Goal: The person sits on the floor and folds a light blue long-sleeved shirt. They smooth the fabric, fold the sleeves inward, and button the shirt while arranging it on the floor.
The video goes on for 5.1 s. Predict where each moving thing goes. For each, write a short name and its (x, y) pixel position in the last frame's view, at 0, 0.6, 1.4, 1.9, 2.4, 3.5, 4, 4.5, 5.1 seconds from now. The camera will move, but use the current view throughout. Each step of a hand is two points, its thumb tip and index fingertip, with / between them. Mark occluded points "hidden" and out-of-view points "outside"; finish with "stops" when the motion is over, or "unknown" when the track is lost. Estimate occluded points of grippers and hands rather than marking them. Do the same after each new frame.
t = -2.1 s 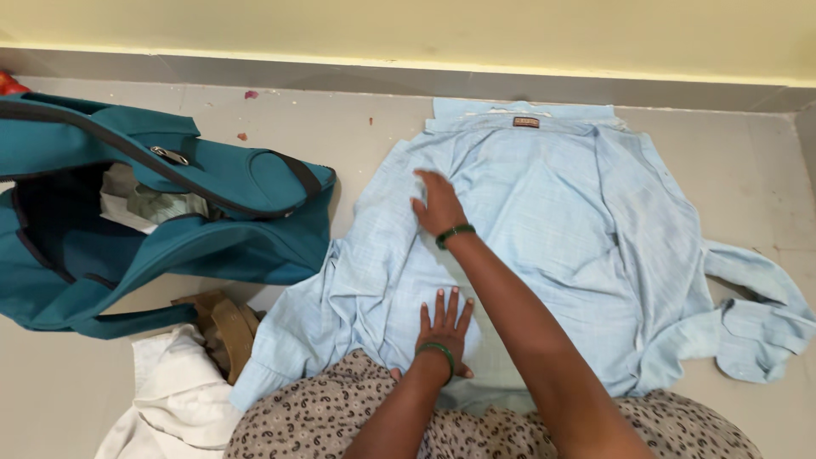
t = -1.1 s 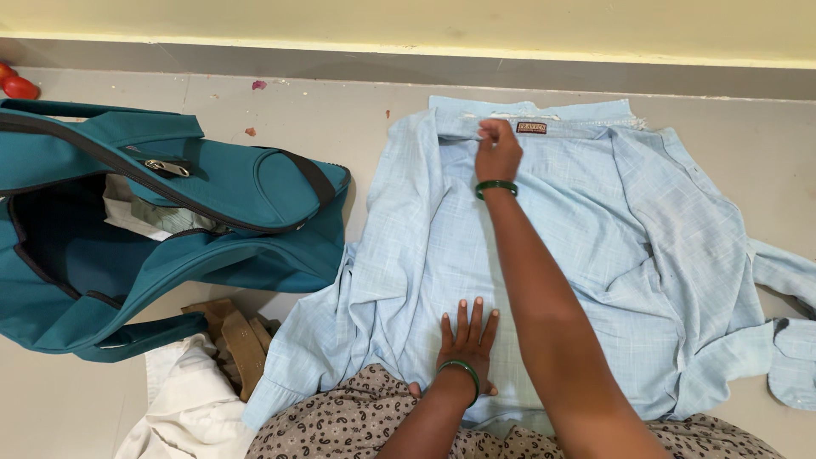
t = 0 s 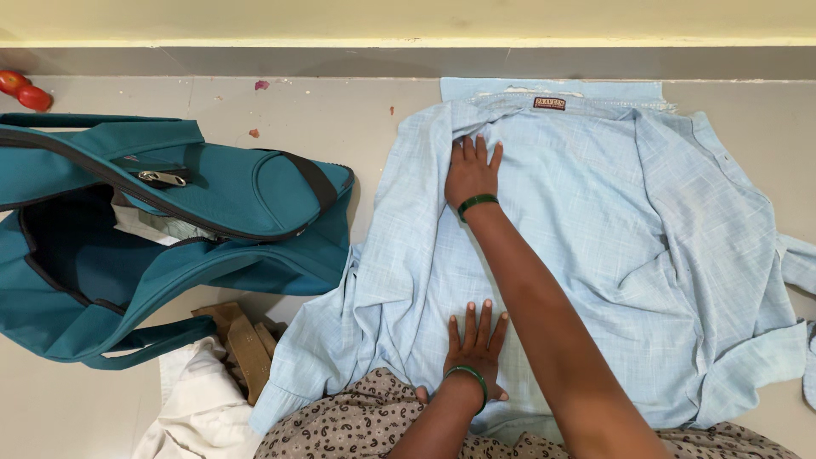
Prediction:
light blue long-sleeved shirt: (548, 249) (555, 246) (550, 247) (551, 247) (542, 253) (547, 248) (549, 259) (540, 261) (547, 273)
left hand: (504, 399)/(503, 312) (504, 399)/(502, 313) (505, 399)/(503, 312) (517, 383)/(497, 302) unknown
right hand: (454, 167)/(458, 143) (484, 158)/(497, 134) (447, 196)/(465, 158) (466, 179)/(470, 153) (541, 164)/(571, 134) (560, 145)/(582, 118) (582, 300)/(600, 254) (612, 350)/(645, 302) (617, 389)/(654, 318)

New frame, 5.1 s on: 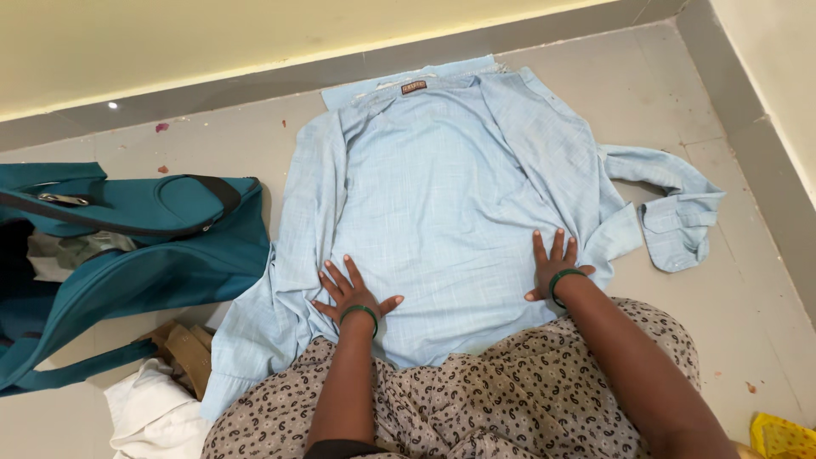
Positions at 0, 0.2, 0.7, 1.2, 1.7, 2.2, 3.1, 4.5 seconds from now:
left hand: (403, 302)/(342, 257) (402, 305)/(342, 260) (404, 298)/(362, 255) (457, 294)/(455, 258) (455, 284)/(440, 247) (454, 277)/(438, 240) (388, 239)/(345, 219) (451, 284)/(446, 241)
right hand: (524, 298)/(535, 233) (526, 303)/(536, 237) (529, 292)/(533, 251) (600, 180)/(601, 172) (515, 182)/(521, 157) (517, 173)/(534, 142) (547, 267)/(555, 190) (474, 164)/(490, 132)

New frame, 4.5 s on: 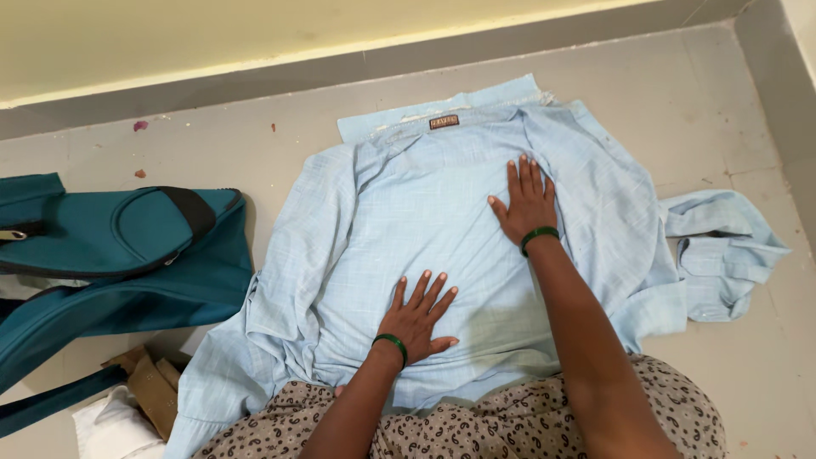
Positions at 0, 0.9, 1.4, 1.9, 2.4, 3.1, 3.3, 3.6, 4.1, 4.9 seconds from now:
light blue long-sleeved shirt: (459, 249) (464, 248) (456, 245) (465, 281) (451, 270) (452, 274) (454, 283) (465, 293) (466, 267) (463, 269)
left hand: (456, 341)/(453, 289) (433, 305)/(403, 261) (423, 306)/(398, 259) (315, 331)/(269, 308) (287, 346)/(242, 344) (241, 345)/(240, 343) (235, 341)/(232, 335) (397, 400)/(393, 375) (370, 398)/(342, 356) (368, 402)/(329, 352)
right hand: (492, 198)/(513, 162) (501, 179)/(523, 145) (494, 271)/(491, 229) (551, 397)/(552, 345) (535, 373)/(534, 330) (535, 346)/(535, 311) stops

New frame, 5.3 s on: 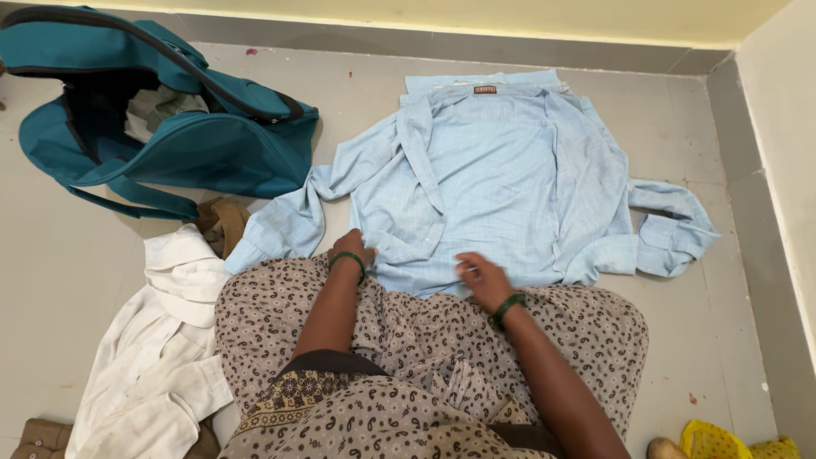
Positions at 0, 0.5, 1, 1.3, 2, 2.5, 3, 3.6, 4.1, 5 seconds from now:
light blue long-sleeved shirt: (482, 189) (484, 186) (486, 186) (483, 188) (484, 194) (479, 192) (480, 195) (471, 191) (465, 192) (464, 191)
left hand: (377, 252)/(360, 241) (399, 244)/(391, 242) (401, 242)/(396, 246) (377, 248)/(379, 232) (425, 276)/(420, 267) (415, 285)/(412, 275) (414, 291)/(411, 278) (417, 290)/(414, 278) (418, 280)/(414, 269) (416, 243)/(405, 240)
right hand: (461, 273)/(456, 261) (428, 282)/(434, 261) (431, 264)/(436, 257) (439, 262)/(445, 250) (506, 250)/(510, 236) (618, 251)/(656, 258) (598, 238)/(600, 229) (507, 248)/(508, 244) (492, 262)/(495, 246) (504, 236)/(508, 234)

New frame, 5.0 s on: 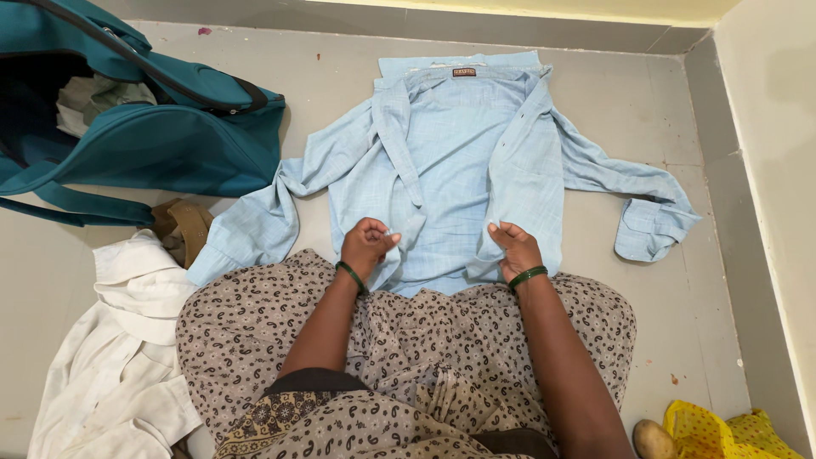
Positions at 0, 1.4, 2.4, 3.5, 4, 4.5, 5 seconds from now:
left hand: (400, 238)/(388, 235) (409, 249)/(405, 246) (429, 257)/(427, 253) stops
right hand: (490, 226)/(494, 225) (450, 238)/(453, 239) (436, 258)/(444, 256) (442, 256)/(437, 258) (435, 260)/(440, 260) stops

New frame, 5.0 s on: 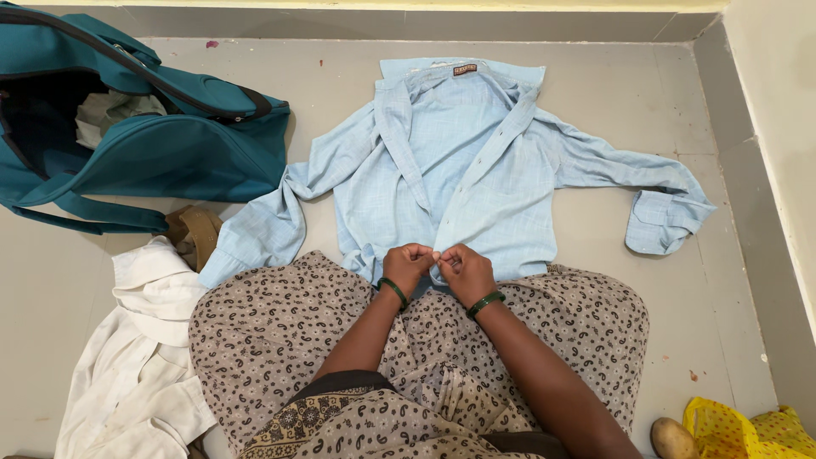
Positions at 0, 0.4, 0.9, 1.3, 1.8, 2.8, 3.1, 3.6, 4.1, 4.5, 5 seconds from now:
left hand: (437, 254)/(435, 255) (438, 254)/(434, 254) (436, 257)/(430, 250) (436, 258)/(425, 249) (439, 257)/(437, 265) (430, 264)/(429, 268) (433, 261)/(431, 265) (436, 262)/(433, 262) (404, 224)/(393, 218) (393, 263)/(386, 232) (403, 250)/(399, 236)
right hand: (440, 263)/(444, 260) (440, 263)/(445, 261) (439, 266)/(444, 266) (439, 268)/(441, 263) (440, 265)/(445, 261) (437, 271)/(439, 270) (439, 267)/(439, 268) (438, 268)/(442, 265) (471, 231)/(485, 211) (438, 270)/(436, 243) (443, 240)/(442, 236)

